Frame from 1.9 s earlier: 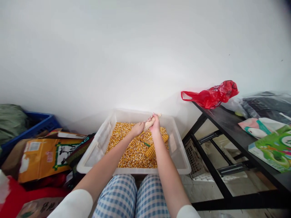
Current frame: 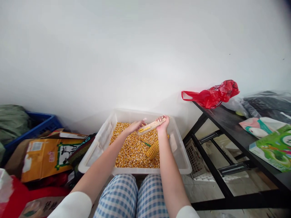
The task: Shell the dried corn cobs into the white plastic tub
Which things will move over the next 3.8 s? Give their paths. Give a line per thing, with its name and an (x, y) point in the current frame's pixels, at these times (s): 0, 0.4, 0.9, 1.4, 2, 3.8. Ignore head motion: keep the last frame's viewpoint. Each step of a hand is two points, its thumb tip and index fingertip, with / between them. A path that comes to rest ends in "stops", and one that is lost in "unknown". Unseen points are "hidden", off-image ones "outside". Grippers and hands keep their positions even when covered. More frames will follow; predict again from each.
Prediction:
pale, mostly shelled corn cob: (151, 127) (156, 129) (154, 130) (155, 131) (155, 129) (156, 128)
left hand: (144, 121)/(146, 127) (152, 130)/(153, 131) (153, 135)/(153, 138) (157, 139)/(158, 135) (156, 138)/(156, 135) (151, 130)/(151, 128)
right hand: (165, 116)/(163, 120) (169, 120)/(167, 123) (165, 118)/(165, 122) (166, 117)/(165, 122) (163, 117)/(163, 122) (170, 122)/(169, 126)

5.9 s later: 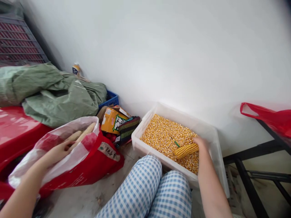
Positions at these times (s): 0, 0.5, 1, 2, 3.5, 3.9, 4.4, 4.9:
full yellow corn cob: hidden hidden (193, 135) hidden (176, 124) stops
green-handled metal pick: (176, 142) (176, 142) (176, 142) hidden (187, 120) (187, 122) (186, 123) (185, 124)

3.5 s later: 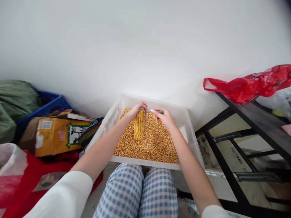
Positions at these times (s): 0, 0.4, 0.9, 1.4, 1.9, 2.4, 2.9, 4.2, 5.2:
green-handled metal pick: (156, 111) (157, 114) (155, 116) (154, 118) (152, 120) (152, 120) (151, 119) (154, 116) (155, 115)
left hand: (145, 107)/(147, 107) (149, 110)/(151, 110) (149, 111)/(151, 111) (149, 111)/(151, 112) (149, 111)/(151, 112) (149, 111)/(151, 112) (149, 110)/(151, 113) (153, 110)/(155, 114) (152, 109)/(154, 114)
right hand: (154, 111)/(152, 112) (156, 112)/(154, 116) (155, 115)/(154, 117) (154, 118)/(154, 118) (152, 120)/(152, 120) (152, 120)/(152, 120) (152, 119)/(151, 119) (156, 114)/(157, 117) (158, 111)/(158, 114)

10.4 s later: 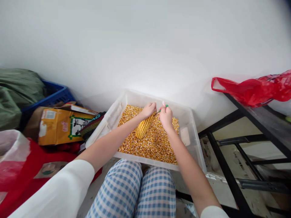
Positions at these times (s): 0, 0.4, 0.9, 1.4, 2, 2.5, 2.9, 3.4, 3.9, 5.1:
left hand: (156, 102)/(156, 110) (156, 104)/(156, 111) (154, 103)/(155, 110) (155, 104)/(156, 111) (156, 104)/(156, 111) (156, 104)/(156, 111) (160, 107)/(159, 114) (157, 105)/(157, 113) stops

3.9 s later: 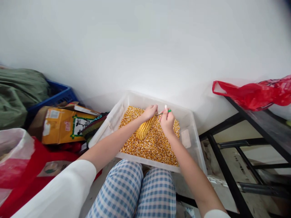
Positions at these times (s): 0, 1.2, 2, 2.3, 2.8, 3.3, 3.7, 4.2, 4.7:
green-handled metal pick: (164, 113) (164, 111) (161, 112) (160, 111) (158, 113) (158, 112) (157, 113) (158, 114) (157, 118)
left hand: (157, 106)/(157, 112) (158, 106)/(158, 113) (150, 101)/(151, 107) (151, 100)/(149, 107) (152, 100)/(152, 109) unknown
right hand: (166, 110)/(162, 114) (168, 108)/(163, 112) (165, 109)/(160, 113) (164, 109)/(160, 111) (160, 110)/(155, 113) (160, 110)/(155, 113) (160, 110)/(155, 112) (161, 110)/(156, 114) (153, 121)/(155, 118)

